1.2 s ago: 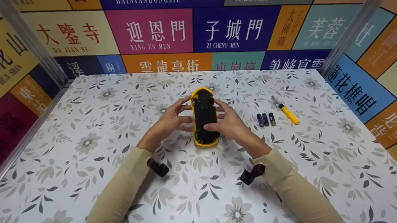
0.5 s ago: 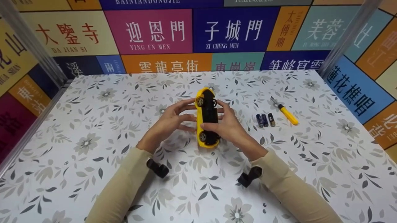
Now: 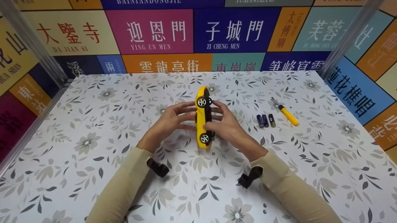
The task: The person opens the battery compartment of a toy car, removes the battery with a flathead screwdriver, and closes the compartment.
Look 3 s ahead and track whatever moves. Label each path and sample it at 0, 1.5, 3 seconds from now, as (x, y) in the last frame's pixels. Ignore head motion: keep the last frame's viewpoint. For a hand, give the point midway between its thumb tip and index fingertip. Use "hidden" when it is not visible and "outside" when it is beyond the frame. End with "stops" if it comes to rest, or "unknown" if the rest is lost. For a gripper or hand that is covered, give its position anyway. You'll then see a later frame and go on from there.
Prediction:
yellow toy car: (204, 116) (202, 116) (193, 115)
left hand: (201, 105) (198, 106) (187, 105)

